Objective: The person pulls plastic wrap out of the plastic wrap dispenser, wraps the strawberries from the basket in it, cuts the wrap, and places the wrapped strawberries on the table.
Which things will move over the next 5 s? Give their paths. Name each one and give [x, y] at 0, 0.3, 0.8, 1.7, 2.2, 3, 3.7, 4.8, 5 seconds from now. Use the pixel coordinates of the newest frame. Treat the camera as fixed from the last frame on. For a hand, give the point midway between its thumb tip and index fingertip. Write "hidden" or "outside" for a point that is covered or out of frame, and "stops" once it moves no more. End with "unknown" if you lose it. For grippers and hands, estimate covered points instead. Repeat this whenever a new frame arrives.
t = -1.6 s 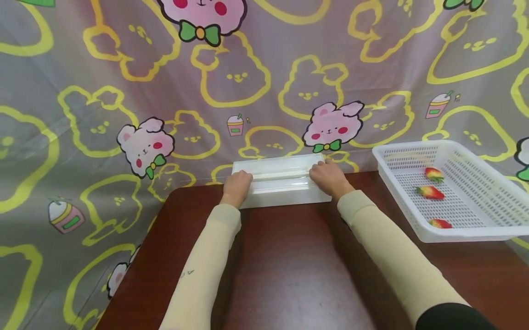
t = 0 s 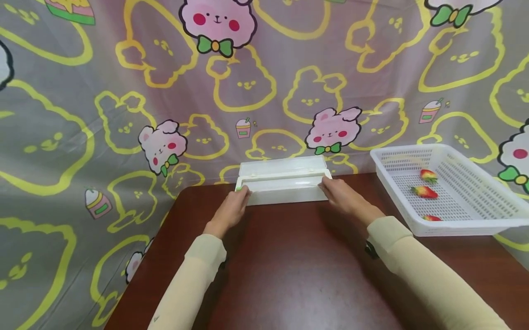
clear plastic wrap sheet: [284, 186] [285, 185] [284, 184] [285, 186] [286, 185] [286, 205] [290, 234] stops
left hand: [249, 197] [248, 195] [246, 189] [242, 190] [238, 193] [235, 228] [243, 270] [247, 291] [246, 294]
right hand: [321, 190] [322, 189] [324, 185] [332, 190] [335, 188] [343, 224] [348, 267] [347, 290] [348, 295]

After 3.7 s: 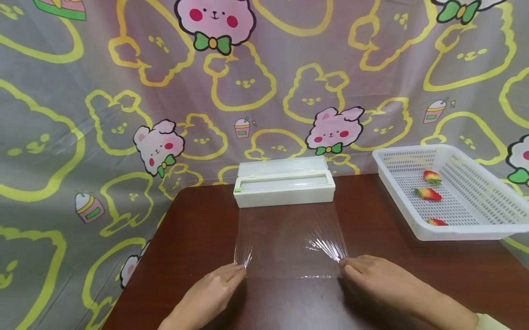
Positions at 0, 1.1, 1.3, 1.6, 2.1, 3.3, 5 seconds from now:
left hand: [241, 277] [245, 298] [244, 300] [253, 278] [282, 225] [272, 237] [273, 243]
right hand: [351, 274] [349, 297] [350, 302] [334, 271] [277, 233] [317, 238] unknown

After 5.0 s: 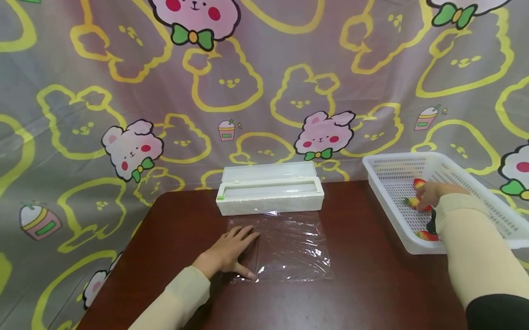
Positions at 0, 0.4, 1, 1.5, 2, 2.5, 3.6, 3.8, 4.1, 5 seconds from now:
red and yellow strawberry: hidden hidden [411, 172] [358, 183] [305, 229] [294, 241] [276, 242] [275, 242] stops

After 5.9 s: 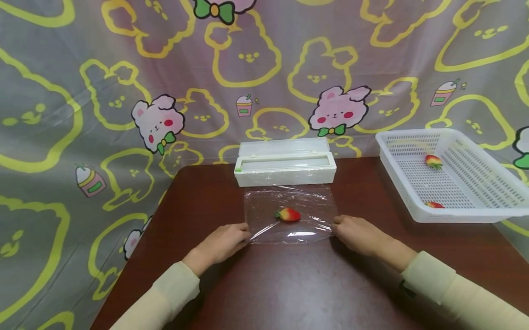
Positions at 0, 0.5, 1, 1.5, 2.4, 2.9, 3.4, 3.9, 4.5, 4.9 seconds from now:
clear plastic wrap sheet: [290, 214] [290, 210] [290, 207] stops
left hand: [247, 245] [246, 235] [246, 222] [249, 209] [251, 210] [249, 207] [282, 206] [269, 208] [266, 216] [259, 220]
right hand: [338, 235] [336, 231] [334, 219] [332, 207] [331, 212] [330, 207] [295, 210] [303, 213] [313, 215] [321, 217]

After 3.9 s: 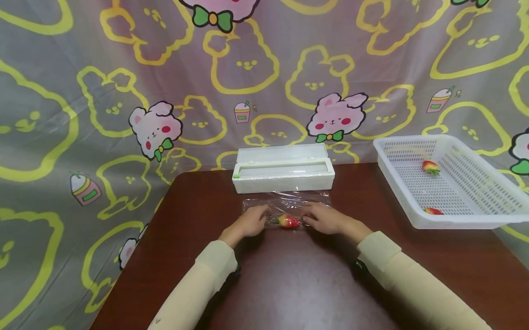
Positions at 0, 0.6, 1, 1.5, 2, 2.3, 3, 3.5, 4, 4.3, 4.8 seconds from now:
red and yellow strawberry: [289, 222] [289, 222] [289, 222] [289, 222] [289, 222] [289, 222] [291, 223] [291, 220] [291, 215] [290, 213] [290, 211]
left hand: [268, 215] [264, 223] [257, 226] [260, 226] [257, 232] [243, 232] [262, 225] [253, 224] [251, 216] [250, 212] [250, 202]
right hand: [302, 219] [312, 221] [320, 223] [320, 225] [324, 226] [337, 227] [325, 226] [328, 222] [329, 216] [327, 211] [327, 207]

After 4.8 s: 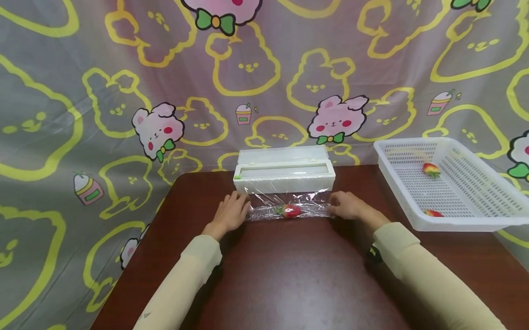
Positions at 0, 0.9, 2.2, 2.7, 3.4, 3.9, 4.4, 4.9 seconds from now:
clear plastic wrap sheet: [288, 206] [289, 206] [288, 205] [290, 206] [292, 208] [289, 208] [262, 210] [311, 204]
left hand: [251, 203] [260, 209] [256, 213] [252, 215] [249, 208] [251, 193] stops
right hand: [328, 208] [327, 212] [323, 210] [331, 210] [329, 200] [281, 183] [235, 185] [237, 187]

